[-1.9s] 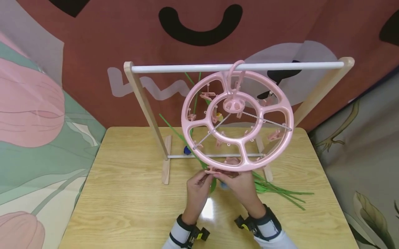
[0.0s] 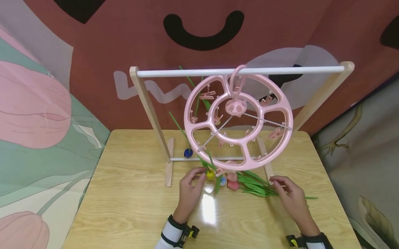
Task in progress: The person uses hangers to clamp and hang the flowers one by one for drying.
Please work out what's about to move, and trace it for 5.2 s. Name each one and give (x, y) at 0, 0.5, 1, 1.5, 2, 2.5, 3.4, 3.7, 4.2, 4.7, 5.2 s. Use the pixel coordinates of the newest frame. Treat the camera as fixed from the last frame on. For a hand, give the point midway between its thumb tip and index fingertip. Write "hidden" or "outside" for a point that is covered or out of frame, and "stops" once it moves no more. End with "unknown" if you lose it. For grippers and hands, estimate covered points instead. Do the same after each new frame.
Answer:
pale pink tulip: (252, 181) (252, 181) (252, 181) (253, 182) (259, 180) (264, 176) (258, 182) (256, 182) (249, 177) (233, 181) (216, 180)
left hand: (208, 173) (204, 182) (211, 193) (225, 199) (241, 200) (248, 185) (244, 182) (245, 187) (241, 184) (233, 181) (225, 183)
right hand: (274, 180) (279, 186) (279, 191) (281, 189) (291, 185) (298, 185) (281, 182) (274, 180) (278, 187) (267, 166) (256, 165)

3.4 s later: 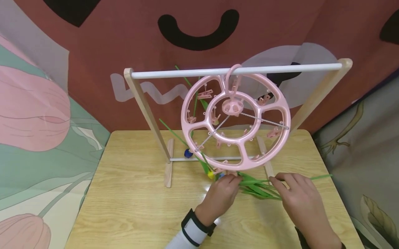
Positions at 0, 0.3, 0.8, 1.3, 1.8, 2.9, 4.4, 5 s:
pink round clip hanger: (235, 120) (235, 120) (235, 120) (235, 120) (235, 122) (230, 123) (224, 124) (224, 124)
pale pink tulip: (257, 182) (255, 182) (248, 177) (232, 181) (215, 180) (207, 180) (196, 172) (188, 176)
left hand: (243, 182) (245, 187) (240, 184) (232, 182) (224, 183) (217, 183) (211, 177) (198, 174)
right hand: (280, 181) (273, 180) (276, 188) (266, 165) (255, 165) (227, 176) (215, 173) (233, 185)

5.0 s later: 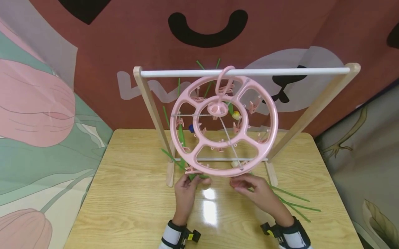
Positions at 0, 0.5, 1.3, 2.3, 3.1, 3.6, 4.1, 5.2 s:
pink round clip hanger: (223, 123) (223, 123) (223, 123) (223, 123) (223, 123) (223, 123) (223, 123) (231, 125)
pale pink tulip: (192, 174) (188, 167) (202, 170) stops
light pink tulip: hidden (258, 182) (258, 182) (257, 179) (259, 179) (258, 182) (252, 189) (226, 185)
left hand: (201, 173) (202, 173) (208, 190) (232, 197) (244, 181) (245, 181) (241, 180) (233, 186)
right hand: (236, 185) (265, 185) (280, 189) (289, 188) (290, 184) (277, 186) (278, 208) (254, 170)

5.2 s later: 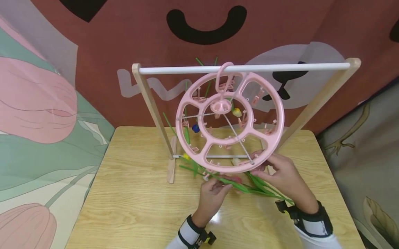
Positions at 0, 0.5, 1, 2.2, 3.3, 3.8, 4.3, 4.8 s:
light pink tulip: (226, 181) (218, 179) (210, 174) (201, 169) (201, 172) (197, 172) (191, 167) (192, 166)
left hand: (233, 183) (228, 181) (225, 177) (223, 174) (209, 174) (201, 172) (196, 168) (195, 167)
right hand: (254, 166) (244, 170) (233, 175) (227, 175) (243, 165) (227, 172) (220, 167) (234, 182)

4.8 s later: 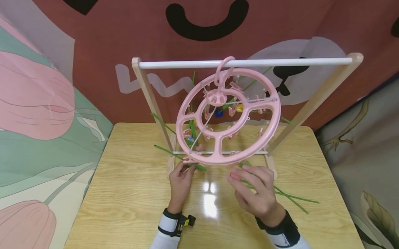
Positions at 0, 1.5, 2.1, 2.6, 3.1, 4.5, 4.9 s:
light pink tulip: (192, 163) (206, 168) stops
deep pink tulip: (251, 185) (251, 185) (251, 185) (255, 186) (255, 185) (256, 176) (254, 176)
left hand: (195, 163) (209, 189) (214, 192) (224, 193) (227, 191) (248, 176) (245, 176)
right hand: (235, 177) (280, 176) (274, 188) (274, 188) (279, 193) (273, 177) (264, 178)

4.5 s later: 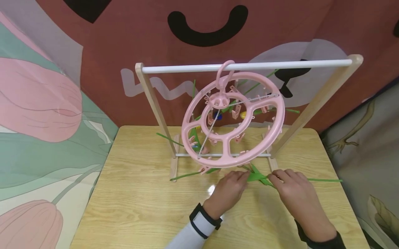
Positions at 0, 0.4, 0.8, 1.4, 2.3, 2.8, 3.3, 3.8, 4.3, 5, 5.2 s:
deep pink tulip: (257, 178) (254, 177) (252, 178) (237, 179) (231, 176) (224, 172) (222, 173) (227, 174) (225, 177) (213, 174) (209, 171)
left hand: (250, 178) (247, 179) (244, 177) (239, 179) (235, 176) (236, 173) (236, 173) (235, 173) (230, 175) (216, 171) (211, 169)
right hand: (275, 179) (265, 180) (270, 200) (251, 161) (239, 164) (231, 167) (233, 168) (266, 155) (256, 155) (233, 163) (228, 160)

